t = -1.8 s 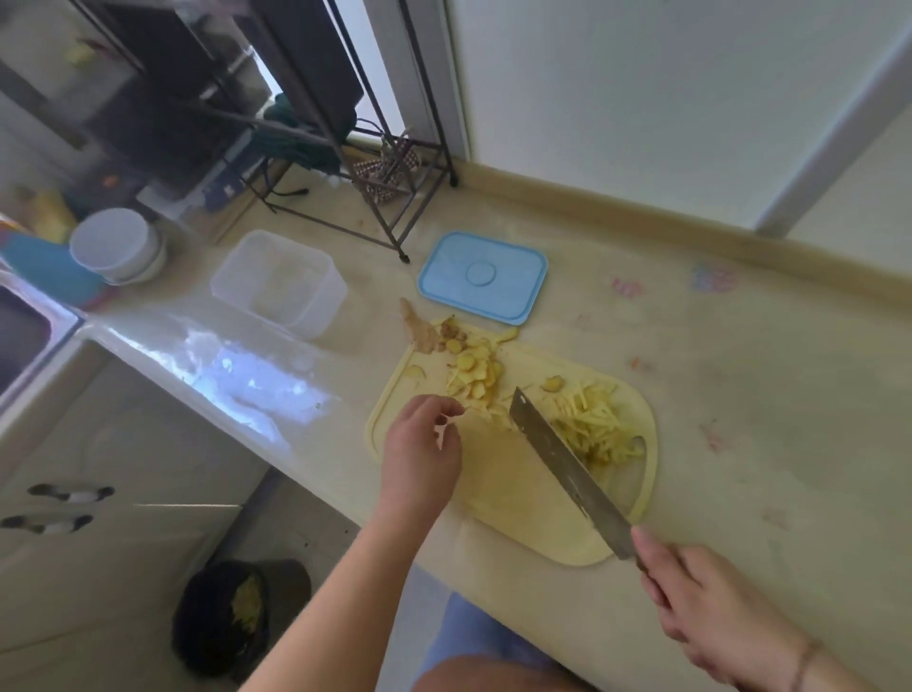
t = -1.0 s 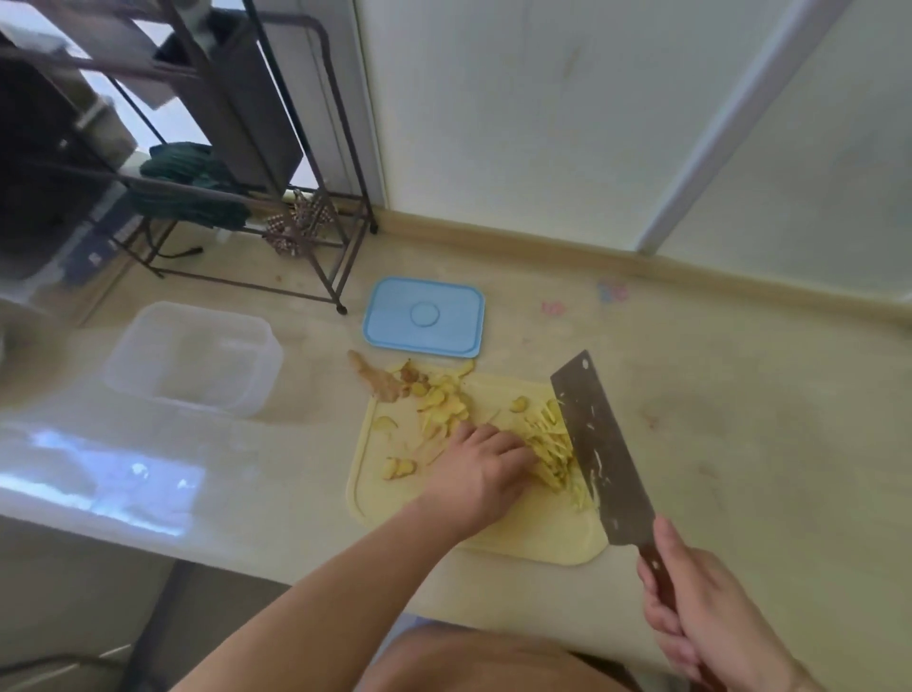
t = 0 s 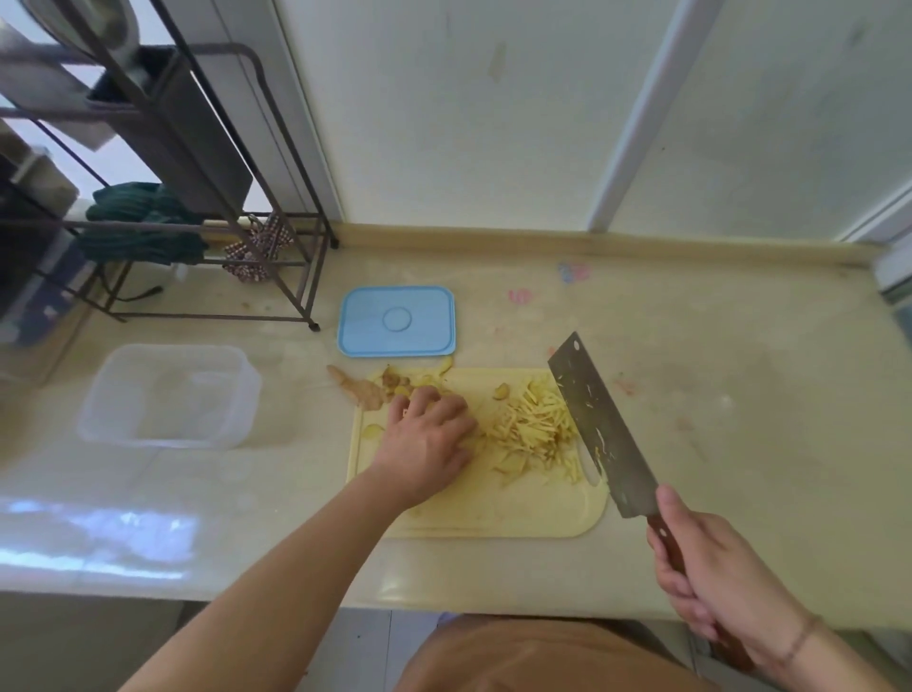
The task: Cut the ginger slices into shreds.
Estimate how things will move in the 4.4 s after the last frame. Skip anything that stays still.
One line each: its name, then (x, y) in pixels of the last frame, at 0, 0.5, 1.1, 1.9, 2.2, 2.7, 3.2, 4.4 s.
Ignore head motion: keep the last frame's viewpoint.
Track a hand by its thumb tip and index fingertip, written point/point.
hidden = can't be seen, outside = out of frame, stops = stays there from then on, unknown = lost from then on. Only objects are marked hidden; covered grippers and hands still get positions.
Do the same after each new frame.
cleaver with wooden handle: (617, 455) (601, 451) (597, 441) (610, 441) (605, 444) (624, 440) (629, 440) (596, 429)
left hand: (467, 450)/(466, 432) (444, 450)/(451, 435) (474, 406)/(492, 393) (428, 478)/(444, 463) (494, 469)/(493, 468) (498, 424)/(492, 451) (513, 414)/(525, 411) (413, 412)/(415, 389)
right hand: (652, 491)/(663, 561) (636, 484)/(651, 550) (629, 475)/(648, 540) (644, 464)/(656, 539) (637, 474)/(655, 542) (657, 470)/(672, 540) (664, 468)/(675, 535) (632, 458)/(643, 520)

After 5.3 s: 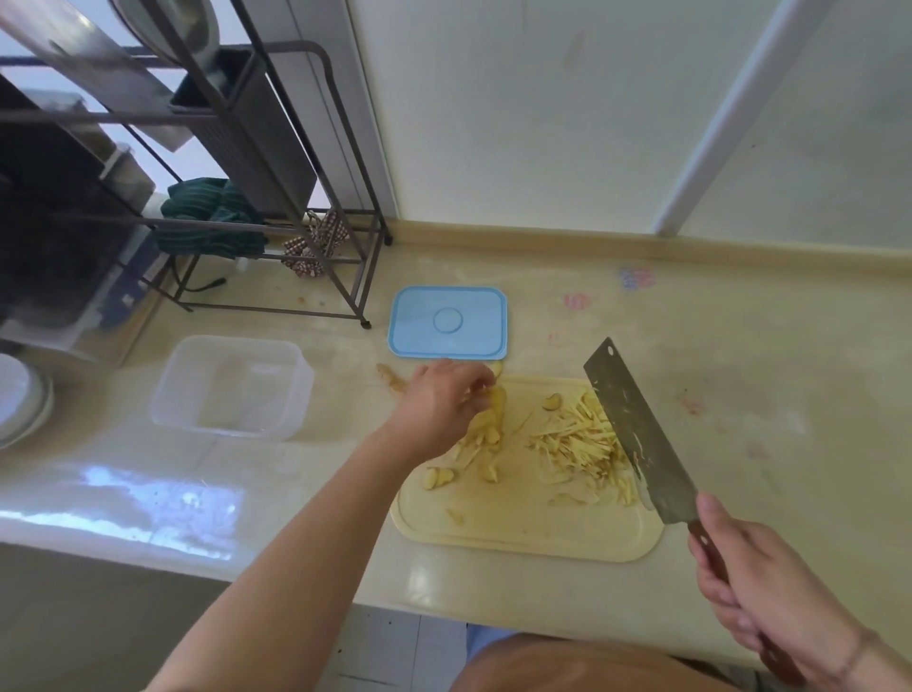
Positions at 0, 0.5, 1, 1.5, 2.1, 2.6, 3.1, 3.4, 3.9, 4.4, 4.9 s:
cleaver with wooden handle: (654, 462) (642, 471) (651, 477) (651, 477) (656, 479) (658, 481) (661, 482) (658, 483) (649, 484) (645, 485) (658, 485)
stack of ginger slices: (484, 415) (520, 510) (521, 512) (530, 508) (523, 509) (528, 499) (521, 502) (521, 502) (531, 519) (537, 532) (537, 532)
left hand: (485, 395)/(489, 382) (519, 490)/(517, 482) (519, 538)/(504, 530) (523, 511)/(518, 498) (523, 529)/(498, 524) (515, 510)/(514, 511) (477, 500)/(472, 500) (493, 498)/(490, 478) (524, 525)/(514, 495) (489, 400)/(468, 389) (492, 411)/(482, 420)
right hand: (693, 501)/(705, 568) (683, 509)/(696, 572) (691, 508)/(703, 583) (688, 513)/(706, 581) (698, 521)/(713, 584) (697, 522)/(713, 585) (700, 516)/(715, 588) (696, 524)/(711, 586) (691, 529)/(704, 590) (687, 524)/(706, 595) (698, 527)/(716, 597)

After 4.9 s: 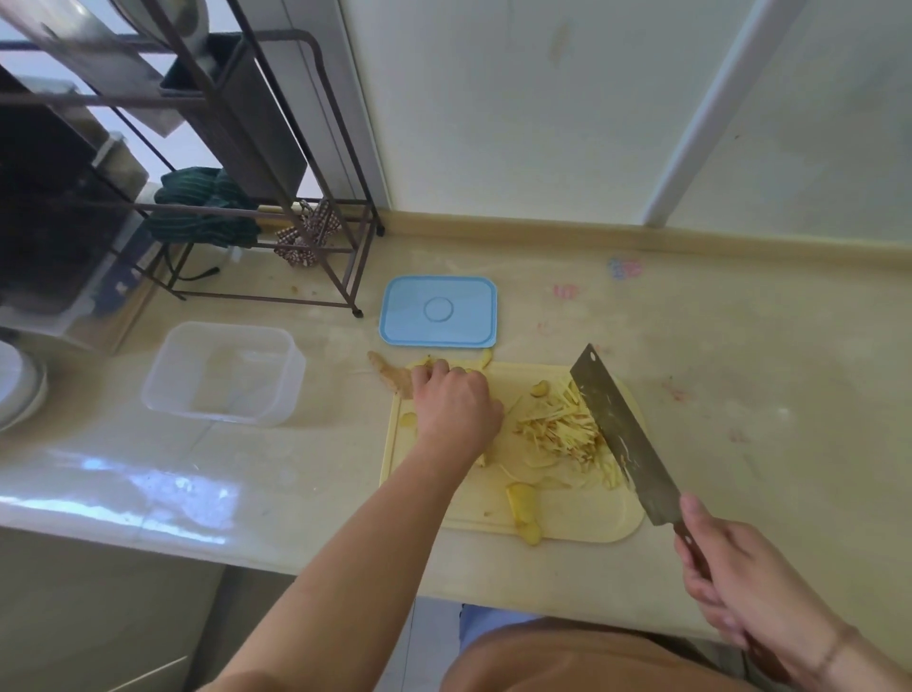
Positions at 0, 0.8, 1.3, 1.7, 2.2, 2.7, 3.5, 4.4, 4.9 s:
cleaver with wooden handle: (638, 464) (646, 467) (649, 468) (651, 467) (636, 479) (668, 481) (696, 496) (683, 503) (675, 509)
stack of ginger slices: (523, 511) (526, 508) (525, 507) (525, 507) (530, 507) (533, 500) hidden (540, 497) (561, 492)
left hand: (480, 396)/(471, 405) (512, 491)/(507, 474) (462, 365)/(454, 359) (462, 374)/(459, 367) (523, 500)/(514, 491) (525, 497)/(509, 490) (545, 478)/(537, 472) (527, 495)/(511, 492) (559, 477)/(571, 485)
right hand: (674, 502)/(692, 570) (685, 506)/(698, 571) (685, 503)/(699, 574) (689, 494)/(704, 573) (679, 520)/(697, 583) (726, 514)/(752, 576) (763, 517)/(777, 570) (754, 527)/(768, 573) (737, 531)/(767, 582)

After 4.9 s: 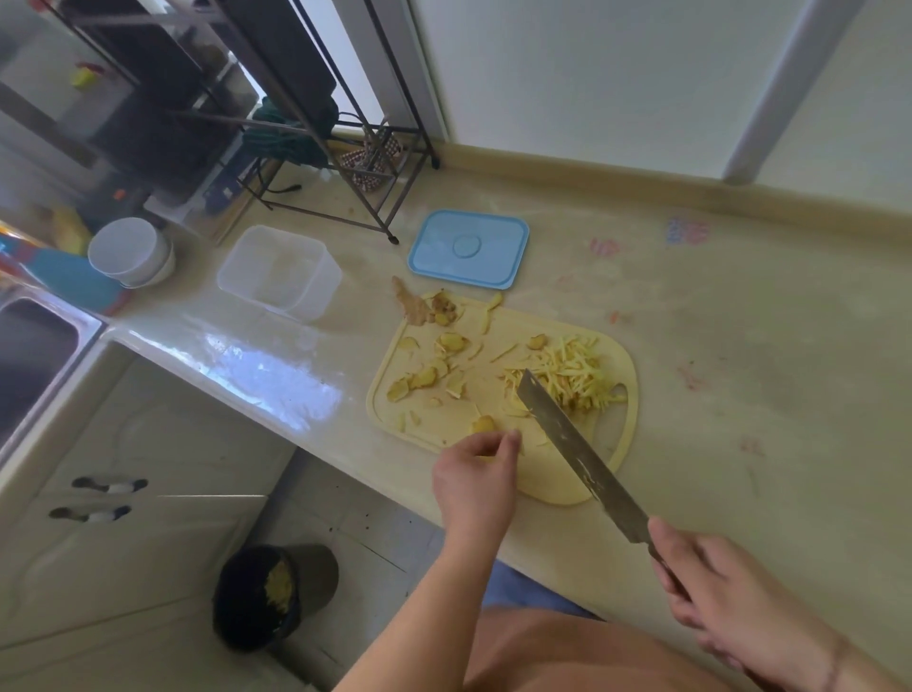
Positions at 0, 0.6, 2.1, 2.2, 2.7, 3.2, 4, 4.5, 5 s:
cleaver with wooden handle: (598, 482) (583, 484) (592, 476) (580, 486) (584, 479) (562, 474) (568, 477) (565, 459) (567, 448)
stack of ginger slices: (486, 431) (481, 437) (482, 435) (479, 440) (481, 437) (513, 439) stops
left hand: (509, 425)/(516, 434) (529, 469)/(526, 472) (466, 425)/(472, 433) (457, 426)/(465, 434) (469, 425)/(465, 427) (500, 419)/(489, 422) (495, 430)/(486, 422) (498, 441)/(473, 404) (502, 433)/(489, 402)
right hand: (647, 520)/(672, 586) (627, 516)/(657, 579) (636, 508)/(676, 584) (624, 521)/(662, 588) (624, 513)/(650, 579) (599, 503)/(626, 571) (613, 509)/(658, 567) (607, 487)/(649, 540) (612, 478)/(654, 535)

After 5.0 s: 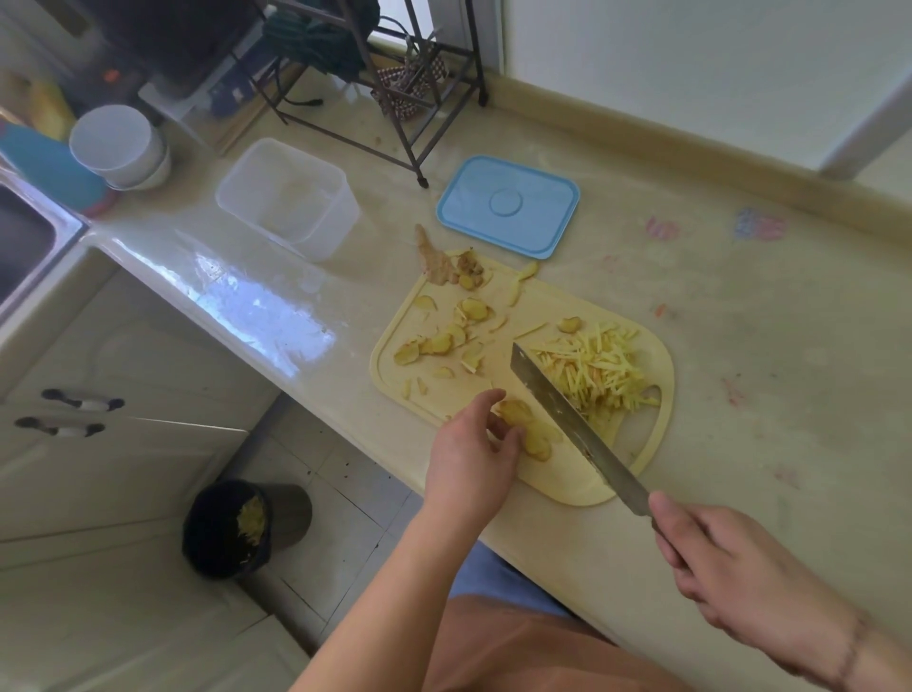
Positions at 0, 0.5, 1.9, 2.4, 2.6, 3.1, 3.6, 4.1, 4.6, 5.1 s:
cleaver with wooden handle: (597, 452) (607, 472) (595, 455) (593, 447) (603, 434) (578, 451) (555, 427) (566, 448) (561, 445) (555, 441)
left hand: (519, 420)/(508, 383) (509, 413)/(505, 386) (531, 431)/(528, 427) (527, 433)/(525, 427) (526, 433)/(524, 427) (525, 431)/(525, 425) (525, 430)/(527, 425) (527, 430)/(523, 421) (521, 428)/(522, 426) (521, 427)/(524, 429)
right hand: (649, 498)/(681, 564) (662, 514)/(707, 576) (650, 491)/(687, 557) (641, 475)/(671, 545) (649, 474)/(677, 538) (635, 496)/(671, 553) (607, 466)/(637, 535) (628, 494)/(664, 560) (620, 492)/(654, 560) (613, 488)/(645, 559)

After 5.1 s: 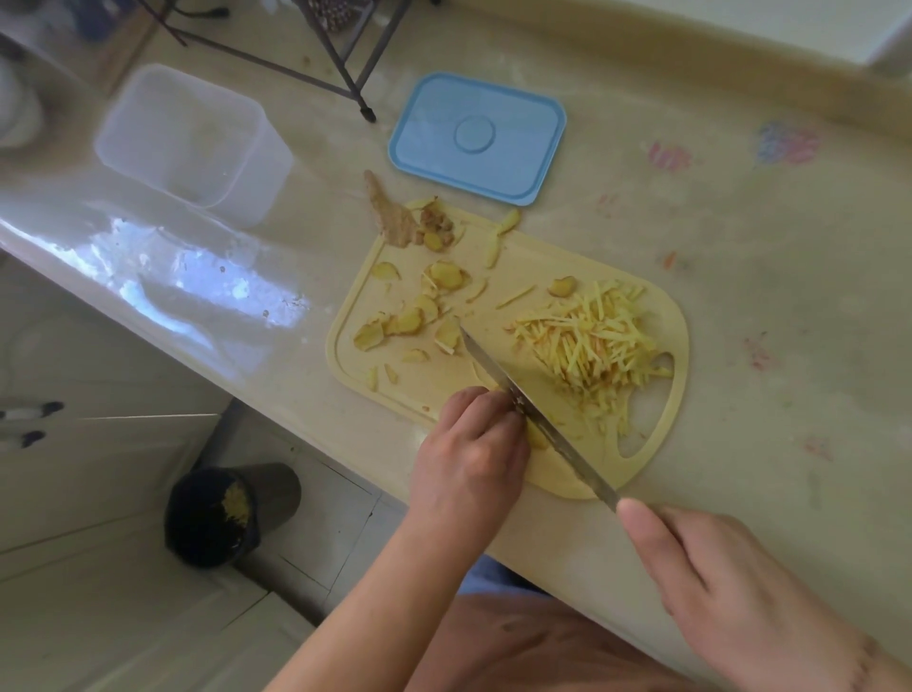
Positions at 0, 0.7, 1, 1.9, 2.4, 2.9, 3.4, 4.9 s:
cleaver with wooden handle: (557, 441) (562, 454) (548, 436) (546, 436) (540, 430) (540, 435) (535, 433) (537, 447)
left hand: (512, 415)/(516, 417) (509, 423)/(517, 423) (504, 426)/(514, 424) (503, 429)/(513, 425) (503, 426)/(509, 424) (506, 426)/(513, 427) (506, 425)/(512, 429) (497, 447)/(508, 439)
right hand: (637, 508)/(672, 574) (642, 524)/(675, 586) (626, 502)/(664, 569) (620, 498)/(654, 569) (611, 497)/(646, 566) (610, 502)/(649, 569) (601, 489)/(641, 571) (606, 511)/(632, 594)

